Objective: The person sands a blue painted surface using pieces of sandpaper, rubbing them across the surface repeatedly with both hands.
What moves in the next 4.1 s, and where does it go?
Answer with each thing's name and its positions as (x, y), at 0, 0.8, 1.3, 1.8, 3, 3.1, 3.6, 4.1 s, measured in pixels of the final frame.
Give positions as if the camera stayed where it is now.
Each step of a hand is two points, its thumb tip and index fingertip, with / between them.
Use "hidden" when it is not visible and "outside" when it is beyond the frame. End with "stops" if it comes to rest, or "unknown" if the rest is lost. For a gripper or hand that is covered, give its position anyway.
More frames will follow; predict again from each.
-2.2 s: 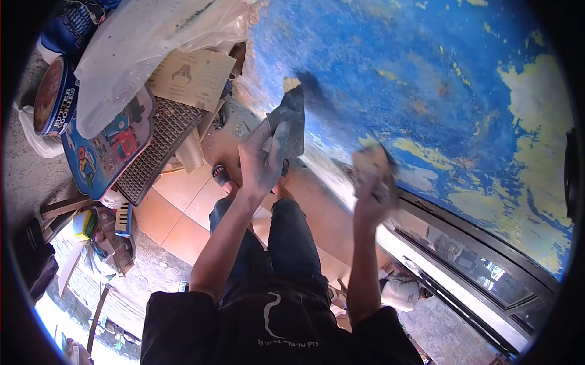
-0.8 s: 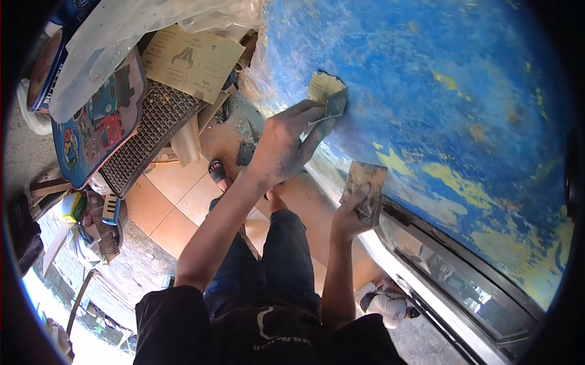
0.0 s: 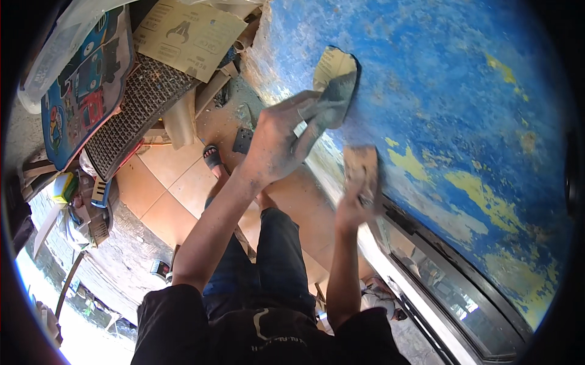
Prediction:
folded sandpaper piece: (335, 84) (342, 84) (346, 84) (345, 86) (320, 91) (320, 90) (323, 91) (325, 95)
rusty rectangular metal scraper: (361, 173) (354, 176) (365, 189) (363, 186) (351, 166) (335, 166) (340, 193) (410, 190)
left hand: (324, 119)/(335, 103) (321, 122)/(336, 105) (324, 124)/(344, 106) (316, 119)/(331, 110) (315, 120)/(321, 98) (315, 119)/(321, 95) (315, 121)/(324, 98) (317, 119)/(322, 103)
right hand: (367, 179)/(371, 172) (356, 174)/(361, 170) (362, 182)/(364, 180) (360, 177)/(362, 173) (357, 169)/(361, 163) (341, 168)/(343, 166) (351, 194)/(352, 189) (416, 190)/(421, 187)

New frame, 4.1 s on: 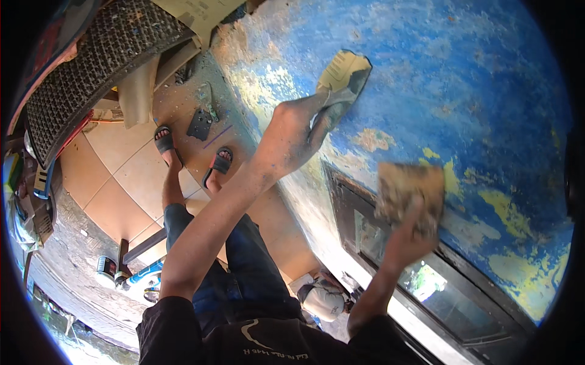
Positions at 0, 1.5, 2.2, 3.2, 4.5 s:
folded sandpaper piece: (344, 84) (346, 92) (339, 98) (293, 83) (305, 52)
rusty rectangular metal scraper: (410, 194) (349, 184) (383, 210) (339, 160) (302, 154)
left hand: (327, 109)/(338, 92) (335, 123)/(350, 108) (327, 125)/(338, 111) (294, 106)/(299, 92) (301, 89)/(312, 69)
right hand: (420, 195)/(419, 192) (360, 178)/(368, 172) (379, 205)/(376, 195) (341, 155)/(346, 148) (290, 143)/(299, 143)

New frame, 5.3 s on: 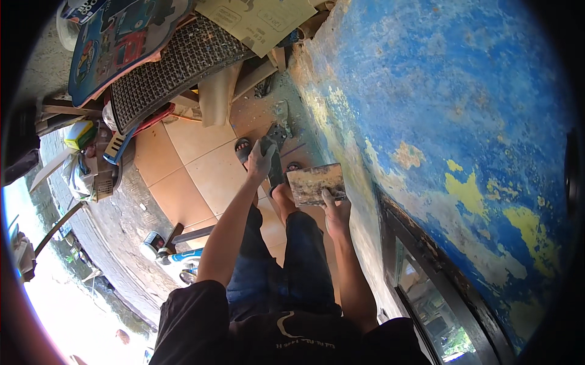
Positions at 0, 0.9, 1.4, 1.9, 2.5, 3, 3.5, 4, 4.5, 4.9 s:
folded sandpaper piece: (272, 162) (296, 103) (312, 155) (249, 62) (260, 38) outside stops
rusty rectangular metal scraper: (316, 184) (318, 137) (388, 190) (407, 124) (463, 62) hidden hidden hidden hidden hidden
left hand: (273, 145)/(268, 139) (270, 108)/(283, 98) (334, 153)/(344, 132) (249, 39)/(256, 42) (232, 18)/(227, 21) unknown
right hand: (324, 188)/(325, 183) (336, 136)/(341, 127) (392, 198)/(395, 165) (444, 120)/(412, 118) (498, 74)/(466, 71) unknown

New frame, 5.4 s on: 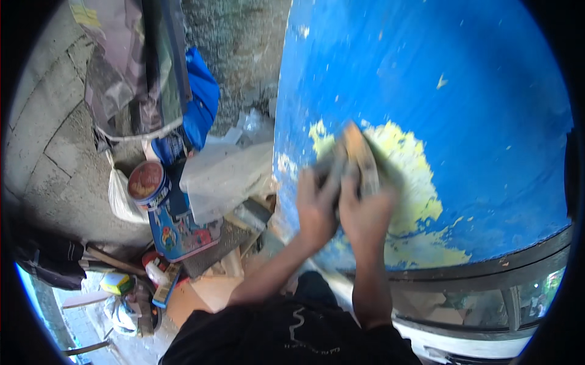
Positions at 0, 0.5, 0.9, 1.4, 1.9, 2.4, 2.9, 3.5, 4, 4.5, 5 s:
rusty rectangular metal scraper: (358, 160) (336, 163) (324, 162) (309, 158) (305, 166) (310, 165) (309, 184) (301, 173) (303, 173) (306, 159) (324, 169)
left hand: (342, 189)/(343, 159) (324, 189)/(321, 168) (317, 191)/(315, 173) (308, 192)/(303, 163) (310, 199)/(304, 171) (313, 193)/(305, 167) (305, 200)/(302, 176) (291, 179)/(285, 159) (293, 181)/(287, 160) (302, 183)/(295, 160) (320, 194)/(311, 169)
right hand: (351, 167)/(351, 165) (316, 165)/(325, 171) (302, 168)/(318, 172) (300, 171)/(311, 170) (304, 181)/(308, 175) (307, 177)/(311, 174) (303, 187)/(307, 183) (279, 171)/(286, 163) (283, 171)/(292, 158) (293, 169)/(300, 161) (319, 181)/(323, 173)

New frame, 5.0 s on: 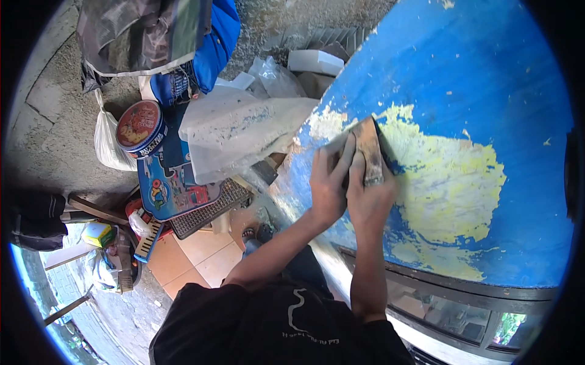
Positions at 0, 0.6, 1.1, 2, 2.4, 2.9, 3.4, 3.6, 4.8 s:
rusty rectangular metal scraper: (367, 151) (375, 188) (367, 182) (371, 183) (367, 189) (377, 202) (366, 181) (346, 176) (356, 182)
left hand: (354, 174)/(353, 146) (353, 205)/(361, 176) (347, 204)/(355, 174) (347, 197)/(358, 167) (342, 199)/(355, 169) (347, 203)/(361, 172) (335, 191)/(324, 170) (336, 167)/(325, 158) (345, 157)/(336, 162)
right hand: (364, 164)/(365, 155) (367, 190)/(369, 182) (365, 192)/(366, 184) (362, 180)/(361, 174) (358, 188)/(359, 176) (363, 200)/(363, 198) (364, 193)/(359, 186) (348, 194)/(341, 183) (354, 194)/(351, 185)

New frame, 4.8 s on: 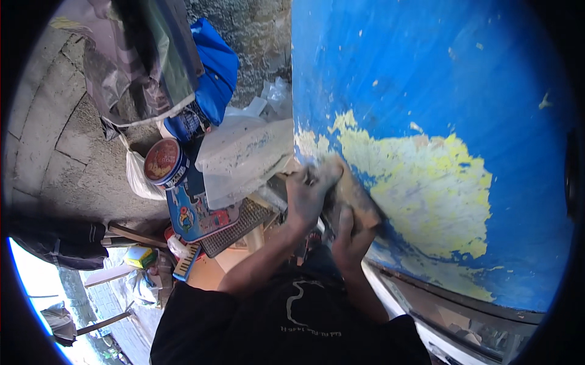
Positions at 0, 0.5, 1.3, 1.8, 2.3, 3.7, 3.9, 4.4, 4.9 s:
rusty rectangular metal scraper: (350, 194) (345, 198) (350, 191) (349, 198) (350, 204) (353, 207) (352, 209) (354, 207) (349, 213)
left hand: (335, 170)/(330, 176) (327, 168)/(324, 185) (333, 161)/(328, 175) (337, 175)/(331, 188) (335, 168)/(330, 186) (337, 172)/(332, 185) (330, 173)/(329, 186) (340, 169)/(335, 184) (331, 175)/(328, 188)
right hand: (346, 207)/(346, 198) (340, 210)/(347, 198) (344, 208)/(349, 190) (343, 214)/(348, 197) (344, 217)/(347, 203) (345, 222)/(353, 207) (344, 219)/(350, 207) (346, 217)/(354, 202) (342, 222)/(349, 207)

